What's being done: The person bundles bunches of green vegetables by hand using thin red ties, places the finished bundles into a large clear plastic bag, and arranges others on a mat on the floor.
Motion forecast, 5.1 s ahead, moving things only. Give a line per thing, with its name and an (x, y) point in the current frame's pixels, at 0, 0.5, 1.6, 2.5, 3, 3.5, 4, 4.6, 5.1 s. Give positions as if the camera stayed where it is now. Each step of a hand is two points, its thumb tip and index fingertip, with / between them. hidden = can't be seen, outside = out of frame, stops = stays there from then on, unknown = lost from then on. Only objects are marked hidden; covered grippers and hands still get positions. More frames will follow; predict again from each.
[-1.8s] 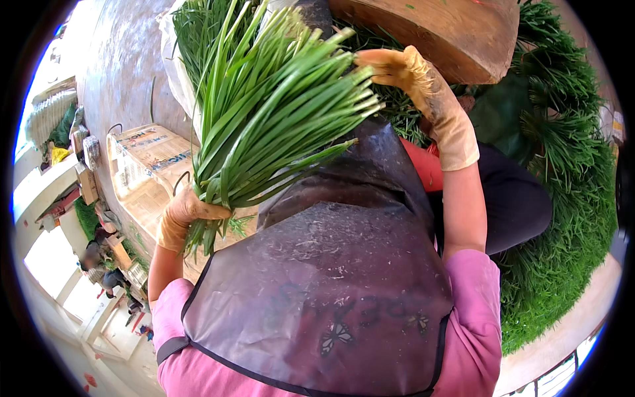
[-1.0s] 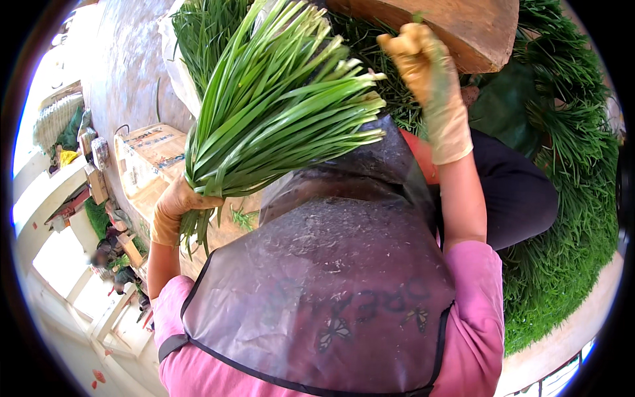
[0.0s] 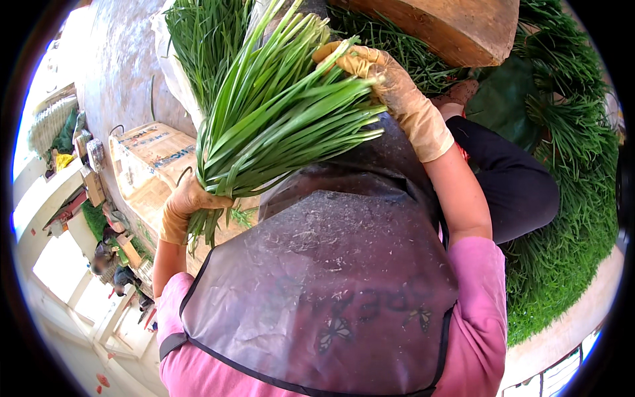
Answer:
bunch of green chives: (276, 117) (280, 124) (286, 135) (283, 145) (283, 141) (250, 97) (250, 16) outside (506, 80)
left hand: (227, 207)/(231, 165) (229, 211)/(236, 176) (233, 218)/(241, 185) (235, 220)/(245, 189) (233, 221)/(244, 190) (176, 195)/(181, 147) (95, 97)/(140, 24) unknown
right hand: (341, 59)/(324, 66) (344, 71)/(340, 66) (336, 75)/(333, 63) (318, 104)/(316, 89) (389, 43)/(384, 40) (384, 23)/(372, 26) (402, 40)/(399, 36) unknown

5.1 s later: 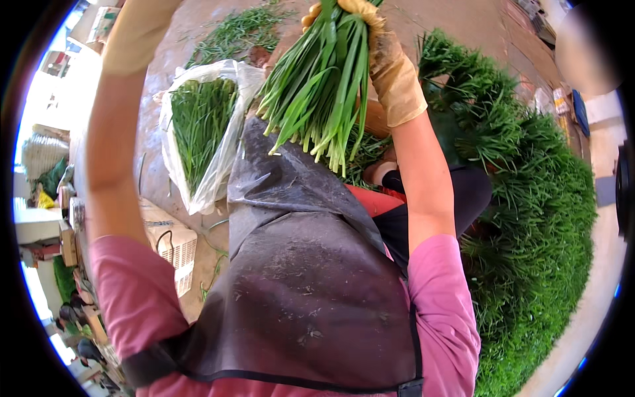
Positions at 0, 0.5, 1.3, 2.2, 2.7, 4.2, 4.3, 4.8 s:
bunch of green chives: (322, 74) (340, 93) (361, 53) (302, 40) (301, 34) (258, 103) (254, 114) (247, 134)
left hand: outside (328, 68)/(345, 77) (367, 39)/(374, 31) (293, 50)/(328, 43) (285, 55)/(319, 41) (251, 162)/(286, 140) (233, 181)/(277, 152) (213, 207)/(259, 186)
right hand: (347, 1)/(313, 8) (339, 18)/(331, 18) (357, 13)/(361, 6) (324, 112)/(357, 55) (336, 86)/(356, 38) (300, 124)/(309, 98) (325, 78)/(324, 65) (296, 105)/(295, 94)

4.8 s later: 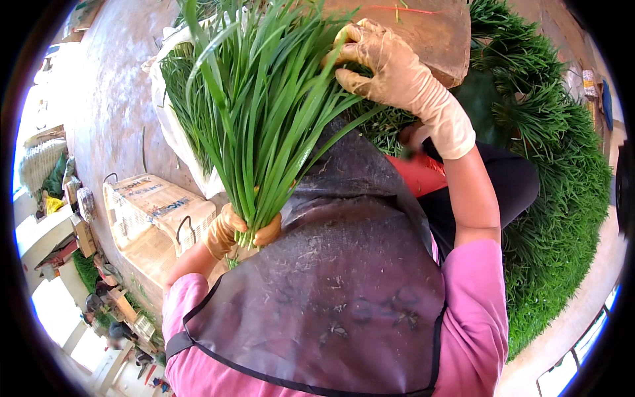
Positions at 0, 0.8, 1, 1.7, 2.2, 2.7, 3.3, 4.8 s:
bunch of green chives: (266, 119) (275, 140) (279, 140) (320, 146) (323, 151) (318, 154) (300, 152) (305, 142)
left hand: (240, 229)/(292, 187) (248, 227)/(279, 207) (253, 232)/(280, 208) (270, 246)/(288, 209) (275, 244)/(293, 208) (271, 246)/(289, 209) (264, 239)/(282, 203) (255, 233)/(266, 207)
right hand: (338, 78)/(332, 60) (311, 86)/(311, 66) (348, 63)/(342, 58) (365, 75)/(364, 60) (374, 74)/(369, 71) (347, 96)/(348, 94) (342, 134)/(338, 108) (396, 95)/(387, 86)

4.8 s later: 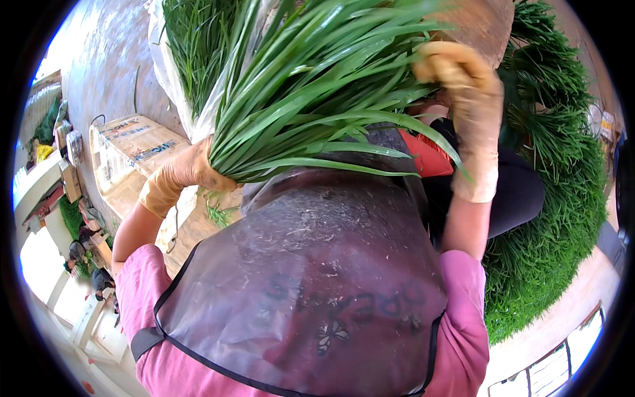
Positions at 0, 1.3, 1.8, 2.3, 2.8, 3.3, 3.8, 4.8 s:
bunch of green chives: (308, 94) (266, 60) (293, 8) (271, 7) outside outside outside outside
left hand: (237, 191)/(253, 162) (130, 90)/(171, 28) unknown
right hand: (430, 62)/(420, 50) (477, 57)/(482, 50) (565, 88)/(565, 67) (465, 82)/(478, 65) (562, 125)/(574, 118) (567, 194)/(579, 190) (580, 151)/(574, 140) (446, 76)/(450, 64)

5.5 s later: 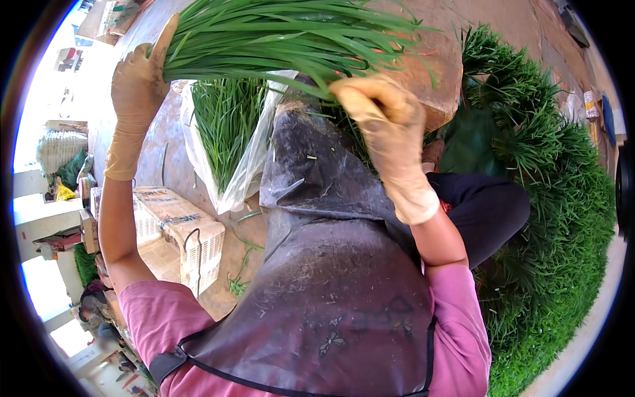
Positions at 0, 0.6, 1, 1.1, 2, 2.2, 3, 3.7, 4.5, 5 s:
bunch of green chives: (273, 40) (344, 3) (427, 12) (424, 13) (369, 41) (378, 51) (375, 56) (372, 57) (381, 56) (370, 57)
left hand: (160, 61)/(177, 17) (313, 37)/(300, 2) (424, 43)/(423, 22) (422, 52)/(421, 23) (375, 50)/(372, 56) (377, 51)/(367, 52) (354, 50)/(352, 47) (354, 47)/(352, 46) (364, 51)/(355, 44) (342, 53)/(342, 53)
right hand: (344, 99)/(344, 98) (336, 8)/(323, 4) outside (411, 22)/(411, 15) (369, 44)/(397, 39) (378, 50)/(406, 43) (393, 79)/(412, 71) (379, 46)/(377, 48) (397, 74)/(415, 65) (399, 79)/(408, 77)

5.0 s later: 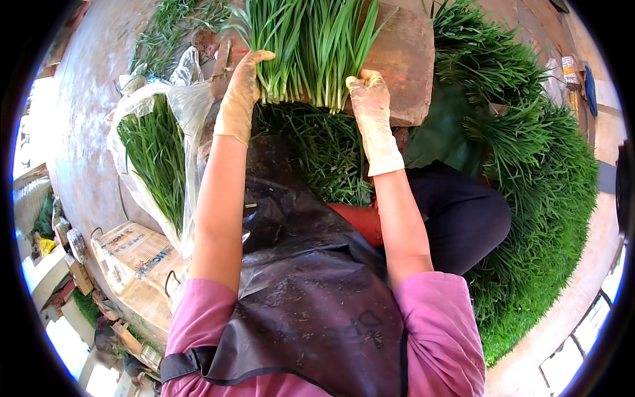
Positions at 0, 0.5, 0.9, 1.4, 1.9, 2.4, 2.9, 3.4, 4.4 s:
bunch of green chives: (310, 50) (320, 25) (319, 20) (320, 14) stops
bunch of green chives: hidden hidden hidden hidden (207, 160) (205, 171) (203, 180) (175, 204) (92, 168)
left hand: (270, 55)/(272, 52) (333, 60)/(285, 33) (313, 55)/(266, 40) (193, 207)/(170, 207) (219, 214)/(191, 207) (220, 215)/(185, 210) (217, 216)/(191, 206) (163, 223)/(166, 206) (204, 163)/(177, 152)
right hand: (350, 80)/(362, 72) (336, 85)/(341, 68) (320, 78)/(319, 60) (193, 191)/(158, 193) (208, 185)/(193, 192) (180, 183)/(178, 191) (185, 206)/(180, 207) (186, 202)/(159, 198) (57, 146)/(57, 135)

